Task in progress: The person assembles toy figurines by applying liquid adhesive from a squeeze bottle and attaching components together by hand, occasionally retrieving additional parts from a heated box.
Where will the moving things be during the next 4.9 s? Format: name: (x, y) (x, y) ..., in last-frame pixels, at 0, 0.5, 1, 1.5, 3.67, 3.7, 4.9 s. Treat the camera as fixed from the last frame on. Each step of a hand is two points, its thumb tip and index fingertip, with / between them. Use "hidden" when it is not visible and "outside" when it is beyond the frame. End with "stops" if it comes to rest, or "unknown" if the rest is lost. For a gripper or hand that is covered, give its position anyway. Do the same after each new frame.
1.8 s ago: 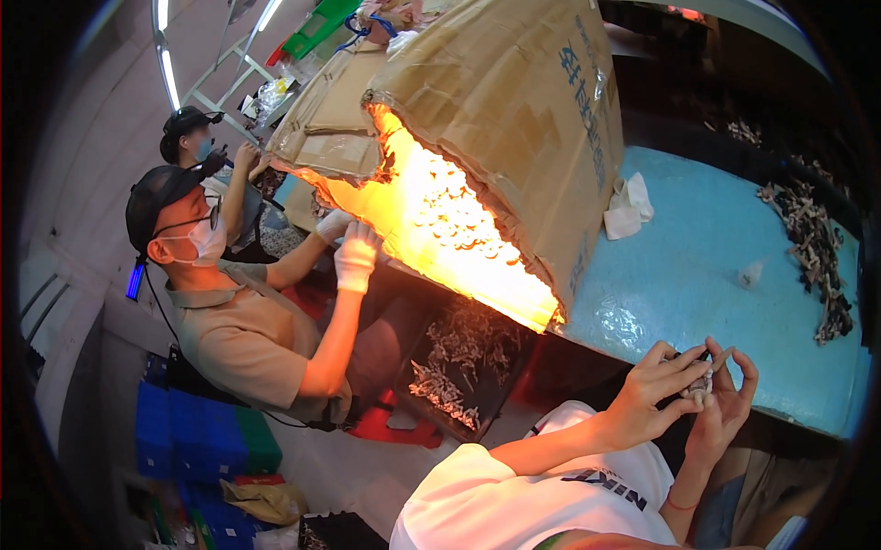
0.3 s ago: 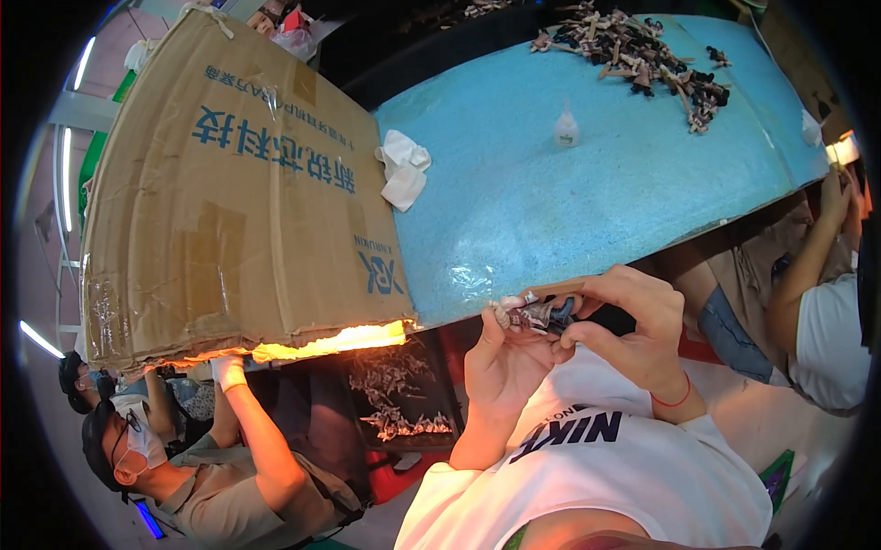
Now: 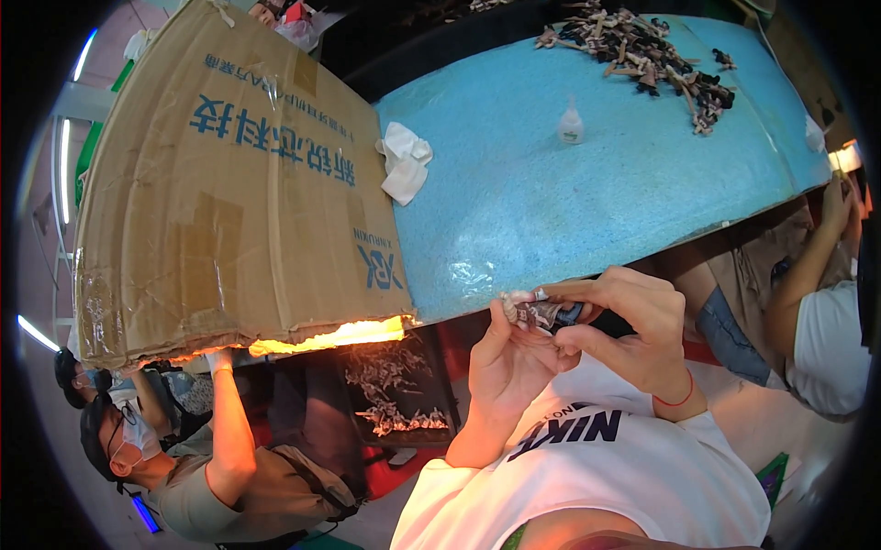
small toy figurine: (541, 313) (541, 325) (531, 329) (533, 287) hidden hidden hidden
left hand: (474, 304)/(526, 285) (479, 328)/(528, 318) (492, 356)/(547, 293) (488, 309)/(506, 258) (353, 273)/(348, 268) (354, 266)/(349, 260) (353, 221)/(350, 215)
right hand: (558, 339)/(563, 290) (564, 349)/(567, 307) (557, 335)/(560, 309) (565, 290)/(564, 262) (604, 216)/(588, 209) (602, 218)/(586, 212) (599, 224)/(583, 220)

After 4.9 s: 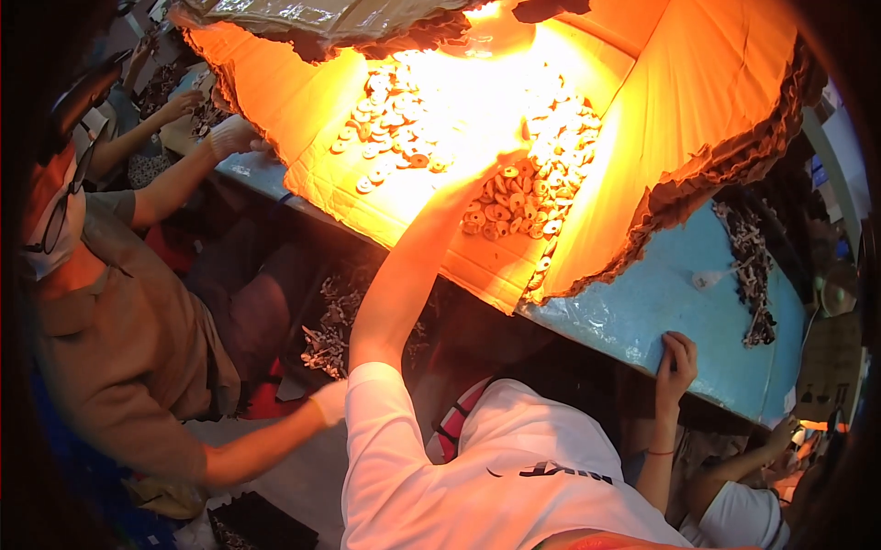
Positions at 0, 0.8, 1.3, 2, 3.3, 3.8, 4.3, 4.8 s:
toy figurine with tan sword: hidden hidden hidden hidden (766, 344) (761, 329) (708, 373) (655, 348)
handful of small tan discs: hidden hidden hidden (520, 135) (652, 288) stops
left hand: (523, 179)/(522, 172) (520, 170)/(519, 166) (511, 168)/(513, 167) (490, 159)/(494, 162) (637, 287)/(637, 273) (623, 330)/(634, 325) (678, 389)/(708, 367) (636, 356)/(643, 345)

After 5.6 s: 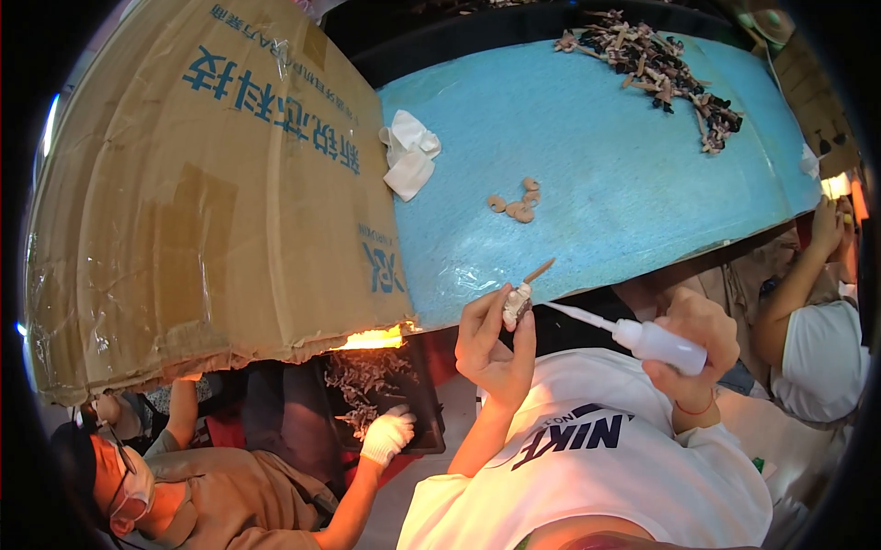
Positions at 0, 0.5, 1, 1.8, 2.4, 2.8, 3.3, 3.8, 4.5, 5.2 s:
toy figurine with tan sword: (516, 304) (516, 312) (515, 313) (514, 315) (513, 319) stops
white glue squeeze bottle: (658, 345) (643, 372) (636, 373) (635, 375) (634, 379) (633, 380) (652, 375) (646, 379) (648, 376) (639, 387)
left hand: (523, 313)/(506, 288) (517, 321)/(499, 298) (512, 329)/(503, 299) (516, 328)/(501, 301) (517, 330)/(499, 305) (515, 330)/(499, 305) (514, 331)/(503, 307) (514, 331)/(504, 310) (521, 334)/(505, 310) (526, 334)/(503, 310)
right hand: (634, 362)/(662, 326) (613, 385)/(639, 353) (614, 390)/(637, 355) (613, 393)/(636, 356) (613, 397)/(635, 362) (611, 397)/(634, 361) (619, 396)/(645, 358) (618, 398)/(641, 362) (624, 396)/(647, 359) (616, 409)/(634, 372)

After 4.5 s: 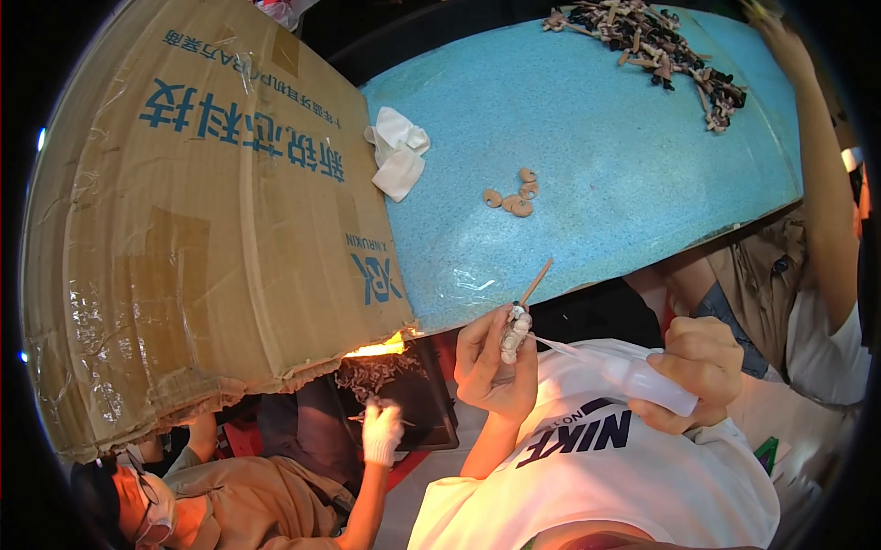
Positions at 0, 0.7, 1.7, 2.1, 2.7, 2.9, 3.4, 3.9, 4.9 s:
toy figurine with tan sword: (515, 331) (516, 330) (515, 332) (514, 331) (508, 317) (506, 313) (478, 305) (481, 304) (511, 315)
white glue squeeze bottle: (655, 388) (644, 400) (647, 394) (644, 390) (694, 244) (659, 177) (618, 142) stops
small tan disc: (522, 208) (522, 208) (522, 208) (522, 208) (522, 208) (522, 208) (522, 208) (525, 195) (530, 324)
left hand: (524, 336)/(504, 314) (529, 336)/(502, 314) (526, 338)/(506, 313) (526, 337)/(506, 314) (518, 330)/(504, 310) (514, 325)/(505, 305) (486, 315)/(477, 296) (492, 316)/(480, 295) (504, 325)/(493, 304)
right hand: (631, 404)/(655, 367) (623, 416)/(641, 380) (620, 409)/(643, 378) (618, 403)/(641, 372) (689, 267)/(675, 237) (654, 195)/(653, 173) (643, 173)/(652, 153) (542, 214)/(540, 197) (540, 320)/(541, 301)

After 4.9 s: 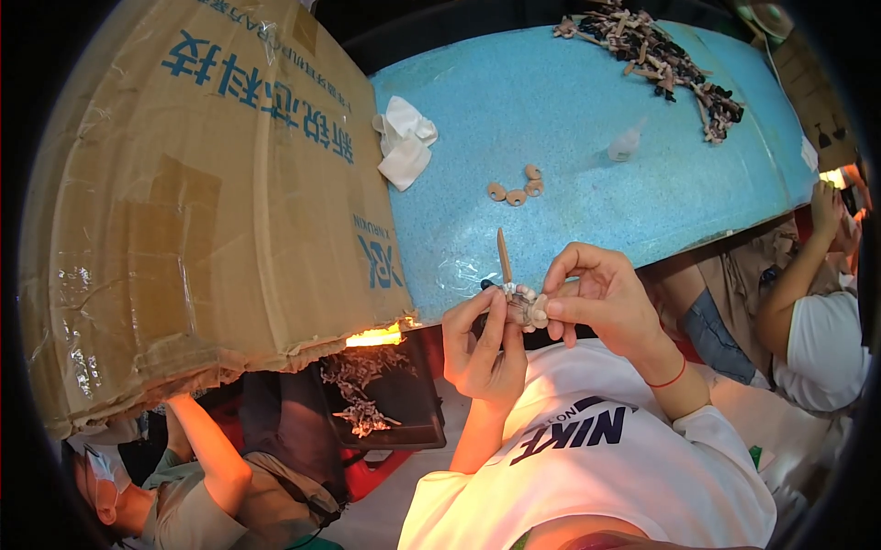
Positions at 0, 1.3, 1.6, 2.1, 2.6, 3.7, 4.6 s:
toy figurine with tan sword: (518, 305) (532, 318) (532, 318) (534, 318) (535, 318) (526, 301) (545, 315)
small tan disc: (541, 311) (552, 330) (555, 333) (558, 336) (553, 338) hidden hidden
left hand: (507, 317)/(500, 294) (534, 342)/(516, 299) (553, 356)/(516, 308) (542, 348)/(515, 298) (538, 343)/(522, 290) (482, 319)/(520, 278) (502, 318)/(533, 304)
right hand: (548, 309)/(548, 291) (561, 327)/(551, 300) (565, 329)/(556, 296) (563, 336)/(534, 278) (555, 336)/(524, 244) (566, 302)/(571, 246) (562, 331)/(573, 287)

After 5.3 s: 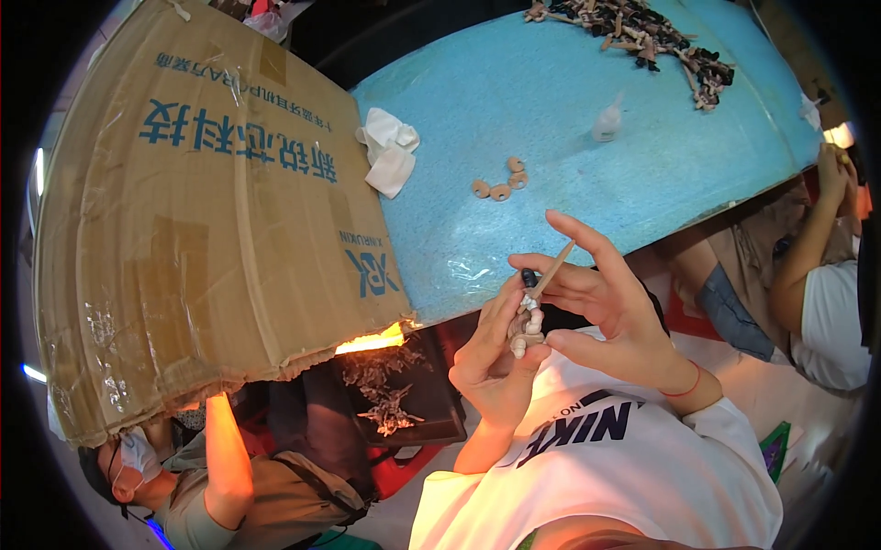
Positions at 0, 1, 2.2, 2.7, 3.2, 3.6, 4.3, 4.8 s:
toy figurine with tan sword: (527, 319) (537, 316) (547, 301) (552, 299) (542, 296) (529, 277) (517, 250) (532, 254)
left hand: (550, 345)/(511, 291) (551, 329)/(520, 290) (552, 337)/(542, 280) (551, 338)/(550, 278) (537, 335)/(539, 276) (523, 317)/(515, 258) (522, 285)/(498, 234) (534, 291)/(513, 235)
right hand: (555, 343)/(552, 220) (555, 334)/(537, 231) (576, 319)/(559, 207) (577, 318)/(571, 199) (567, 311)/(562, 193) (542, 287)/(535, 185) (526, 253)/(531, 165) (536, 253)/(548, 164)

